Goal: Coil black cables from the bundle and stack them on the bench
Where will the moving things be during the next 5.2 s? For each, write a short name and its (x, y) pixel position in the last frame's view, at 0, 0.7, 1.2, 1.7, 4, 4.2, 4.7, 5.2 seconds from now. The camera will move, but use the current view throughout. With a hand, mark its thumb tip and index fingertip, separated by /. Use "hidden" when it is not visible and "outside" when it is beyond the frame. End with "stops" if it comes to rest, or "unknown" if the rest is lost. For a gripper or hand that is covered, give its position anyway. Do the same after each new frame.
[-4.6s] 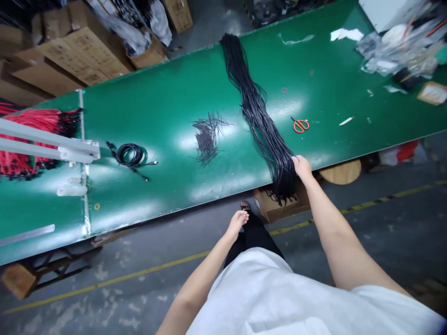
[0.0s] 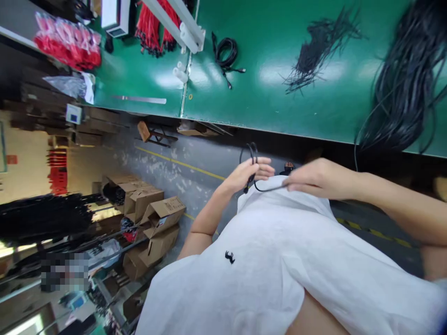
black cable: (253, 167) (257, 169) (242, 163) (261, 167) (254, 170) (250, 171) (230, 161) (227, 165)
left hand: (259, 164)/(266, 162) (252, 160)/(253, 167) (215, 148)/(226, 140) (270, 159)/(275, 165) (253, 179)/(264, 187) (234, 163)/(242, 174) (242, 156)/(250, 153) (200, 155)/(213, 148)
right hand: (289, 186)/(283, 187) (274, 141)/(274, 148) (311, 132)/(308, 136) (295, 152)/(294, 159) unknown

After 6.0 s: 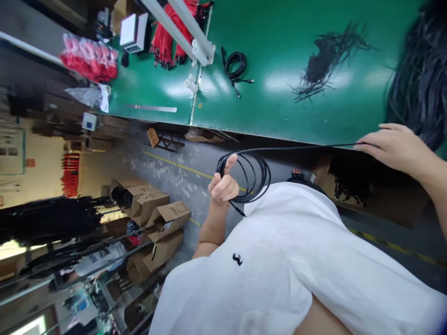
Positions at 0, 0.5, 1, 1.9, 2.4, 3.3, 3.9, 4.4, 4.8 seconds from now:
black cable: (244, 177) (252, 175) (271, 189) (246, 171) (249, 183) (251, 167) (264, 149) (279, 120) (284, 130)
black twist tie: hidden hidden hidden hidden hidden hidden (322, 101) (332, 133) (286, 141)
left hand: (209, 166)/(225, 158) (270, 177)/(275, 174) (283, 207)/(272, 214) (232, 167)/(236, 178) (233, 183)/(240, 189) (241, 164)/(244, 172) (260, 143)/(260, 157) (282, 123)/(287, 134) (279, 127)/(277, 139)
right hand: (358, 146)/(354, 145) (295, 192)/(302, 195) (278, 203)/(264, 191) (259, 175)/(259, 174) (251, 167)/(251, 166) (250, 162)/(257, 167) (325, 101)/(326, 103) (329, 133)/(332, 137) (280, 139)/(278, 146)

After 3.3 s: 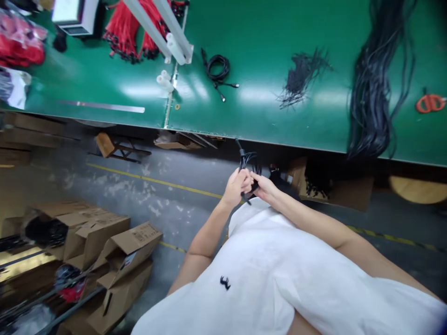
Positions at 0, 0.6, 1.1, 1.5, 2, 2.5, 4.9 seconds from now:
black cable: (249, 171) (264, 151) (278, 121) (282, 132) (266, 136) (272, 137) (256, 121)
black twist tie: hidden (298, 111) (316, 137) (282, 144) (266, 146) hidden hidden
left hand: (246, 167)/(245, 177) (261, 144)/(259, 160) (284, 124)/(286, 136) (285, 127)/(279, 140) (267, 137)/(267, 143) (277, 144)/(274, 151) (254, 122)/(249, 105)
right hand: (246, 167)/(252, 172) (301, 111)/(302, 113) (314, 137)/(316, 141) (277, 141)/(274, 148) (267, 148)/(265, 153) (276, 148)/(272, 152) unknown

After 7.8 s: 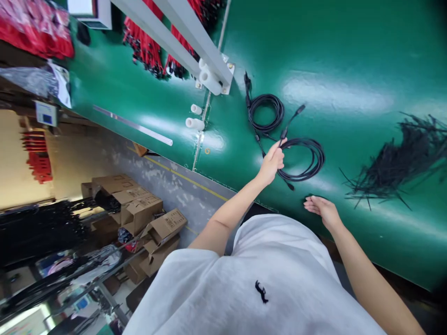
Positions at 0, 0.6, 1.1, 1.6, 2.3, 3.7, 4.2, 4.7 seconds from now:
black cable: (302, 159) (303, 135) (304, 114) (268, 111) (252, 129) (257, 132) stops
black cable: hidden hidden hidden hidden hidden outside outside (310, 263)

